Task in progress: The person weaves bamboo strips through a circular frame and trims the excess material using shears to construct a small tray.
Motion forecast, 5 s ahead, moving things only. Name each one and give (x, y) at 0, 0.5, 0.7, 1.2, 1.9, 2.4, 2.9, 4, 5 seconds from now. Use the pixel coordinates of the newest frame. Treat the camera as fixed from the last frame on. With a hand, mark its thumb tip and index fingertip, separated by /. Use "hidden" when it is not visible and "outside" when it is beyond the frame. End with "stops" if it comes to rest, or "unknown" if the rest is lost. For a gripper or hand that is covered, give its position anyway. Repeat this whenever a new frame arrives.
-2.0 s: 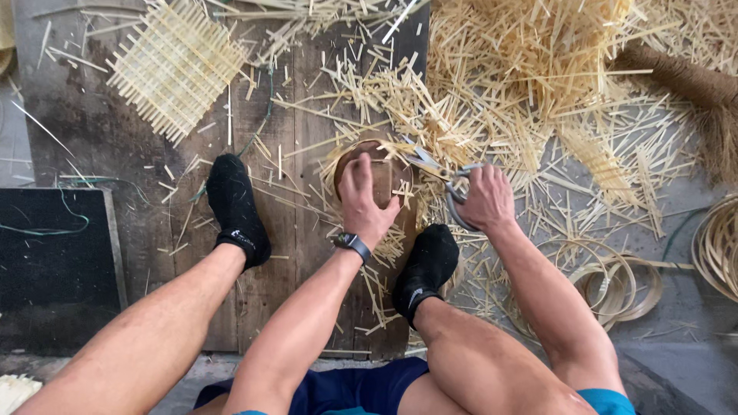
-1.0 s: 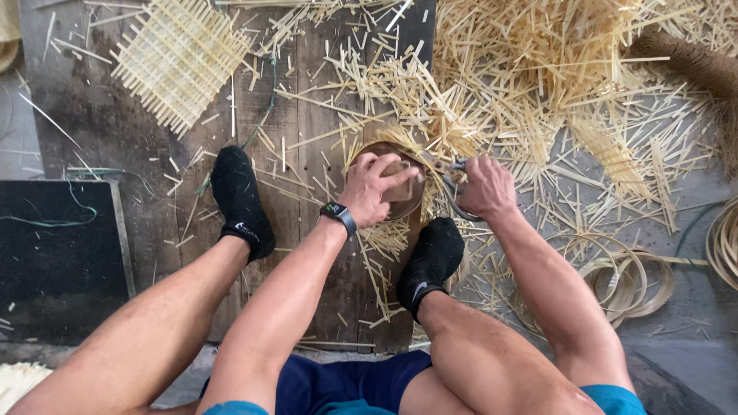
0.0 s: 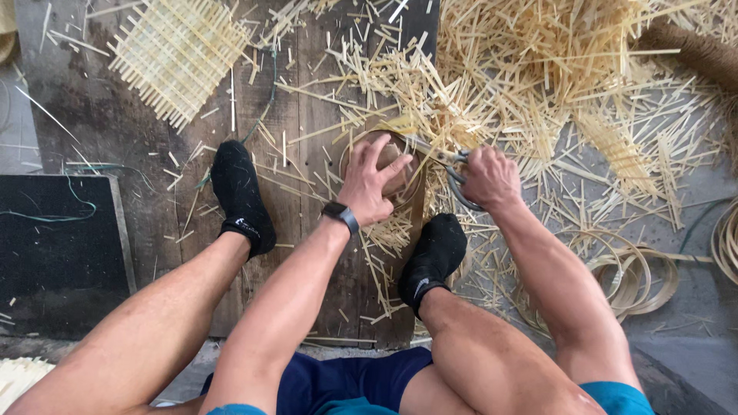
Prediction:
metal shears: (444, 161) (440, 159) (453, 161) (456, 160) (494, 152) stops
round wooden mold with block handle: (385, 165) (387, 169) (384, 167) (381, 167) (392, 185) (392, 185) (397, 180) (419, 185) (417, 189)
small round woven bamboo tray: (385, 165) (387, 169) (384, 167) (381, 167) (389, 179) (394, 181) (396, 180) (422, 157) hidden
left hand: (385, 202)/(412, 156) (405, 198)/(393, 139) (392, 200)/(399, 147) (375, 201)/(410, 172) (381, 142)/(378, 137) (367, 139)/(363, 138) (360, 178)/(357, 173) (422, 166)/(415, 139) (384, 117)/(372, 148)
right hand: (465, 169)/(479, 162) (452, 177)/(480, 160) (469, 175)/(486, 176) (473, 175)/(487, 174) (450, 183)/(460, 168) (431, 182)/(433, 186) (433, 182)/(432, 185) (412, 190)/(429, 168) (444, 201)/(435, 171)

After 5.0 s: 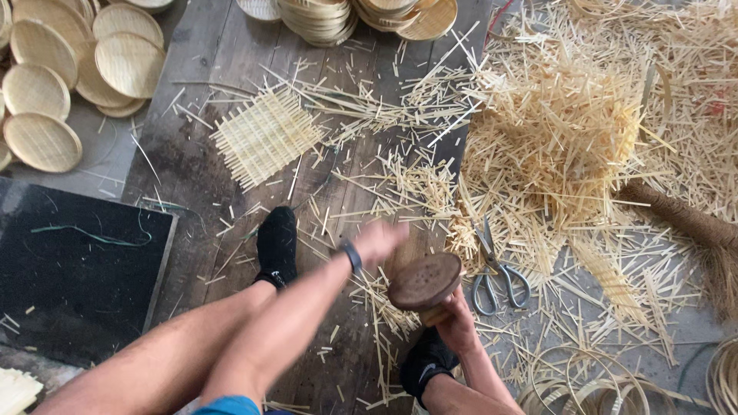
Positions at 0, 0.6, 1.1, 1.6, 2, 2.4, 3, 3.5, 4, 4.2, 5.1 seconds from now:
round wooden mold with block handle: (424, 284) (403, 245) (403, 245) hidden hidden hidden hidden hidden hidden hidden hidden
square woven bamboo mat: (266, 136) (257, 125) (259, 81) (397, 239) (398, 240) (400, 239) (405, 236) (407, 239) stops
thin bamboo ring: hidden hidden hidden hidden hidden hidden hidden hidden (610, 381) (617, 391) (424, 341)
left hand: (404, 220)/(390, 243) (277, 169)/(262, 142) (249, 125)/(249, 115) (365, 275)/(364, 271) (362, 243)/(358, 234) (364, 239)/(353, 224) (386, 274)/(383, 278) (383, 278)/(383, 277) (411, 309)/(409, 316) (438, 317)/(438, 315) (403, 235)/(396, 277)
right hand: (448, 297)/(441, 271) (429, 293)/(423, 295) (439, 285)/(431, 284) (432, 257)/(435, 249) (433, 259)/(436, 250) (435, 254)/(438, 246) (437, 251)/(440, 241) (438, 254)/(446, 251) (526, 351)/(543, 352) (552, 353)/(561, 345) (420, 285)/(421, 274)

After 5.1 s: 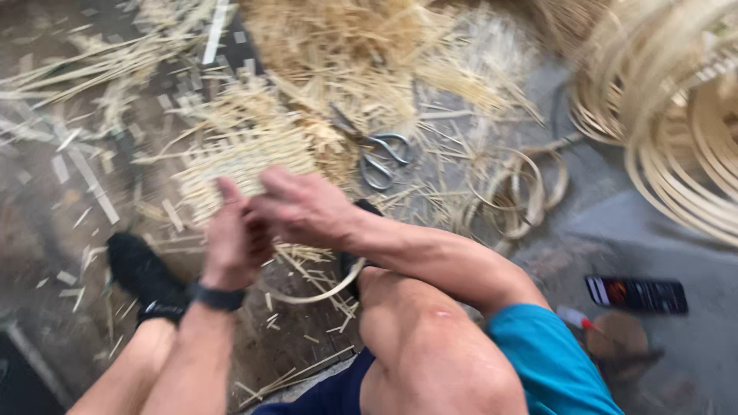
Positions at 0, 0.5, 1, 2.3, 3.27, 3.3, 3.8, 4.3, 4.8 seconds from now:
square woven bamboo mat: (244, 171) (244, 171) (244, 171) (244, 171) (244, 171) (244, 171) (242, 174) (243, 174) (232, 193)
thin bamboo ring: (309, 261) (253, 202) (252, 201) (252, 186) (259, 192) (258, 193) (251, 189) (251, 187) (243, 194)
left hand: (215, 181)/(242, 226) (164, 179)/(192, 181) (174, 166)/(188, 188) (214, 200)/(208, 199) (224, 209)/(217, 208) (224, 210)/(217, 208) (229, 158)/(232, 152) stops
right hand: (268, 216)/(259, 206) (299, 131)/(288, 150) (261, 123)/(270, 156) (286, 166)/(290, 156) (290, 170)/(294, 161) (290, 171)/(294, 162) (246, 246)/(221, 202) (245, 243)/(222, 203) (240, 189)/(222, 166)

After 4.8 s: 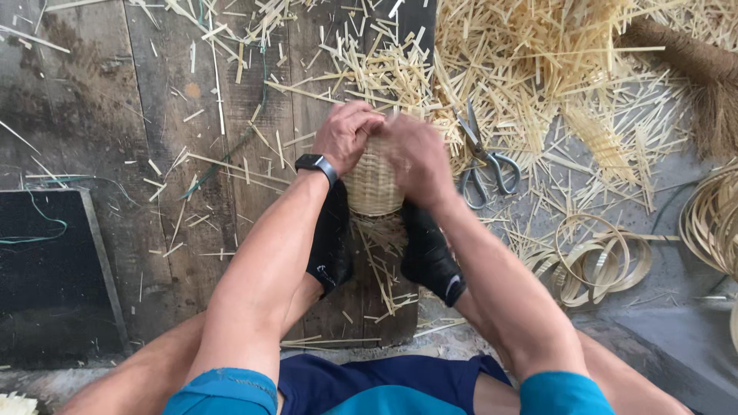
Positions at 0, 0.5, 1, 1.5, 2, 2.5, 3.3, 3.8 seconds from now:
metal shears: (481, 157) (481, 157) (481, 157) (482, 180) (462, 179) (450, 165) (451, 170) (454, 164)
square woven bamboo mat: (376, 173) (384, 167) (413, 233) (447, 203) (429, 179) (423, 181) (429, 181) (429, 183)
left hand: (378, 122)/(380, 120) (377, 117)/(376, 117) (378, 209)/(392, 193) (400, 185)/(395, 139) (395, 192)/(387, 135) (378, 192)/(401, 139) (413, 192)/(396, 145) (407, 195)/(380, 136)
right hand: (380, 167)/(376, 137) (408, 119)/(399, 116) (545, 212)/(547, 203) (483, 215)/(495, 205) (458, 198)/(480, 181) (463, 175)/(478, 161) (464, 180)/(479, 181) (465, 177)/(484, 177)

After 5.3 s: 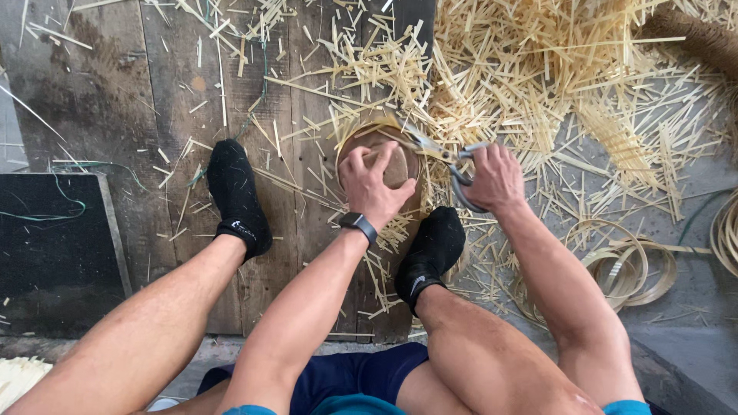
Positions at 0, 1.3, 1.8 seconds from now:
left hand: (410, 187)/(396, 147) (405, 196)/(385, 135) (405, 192)/(376, 132)
right hand: (457, 175)/(479, 158) (469, 170)/(486, 165) (472, 168)/(486, 172)

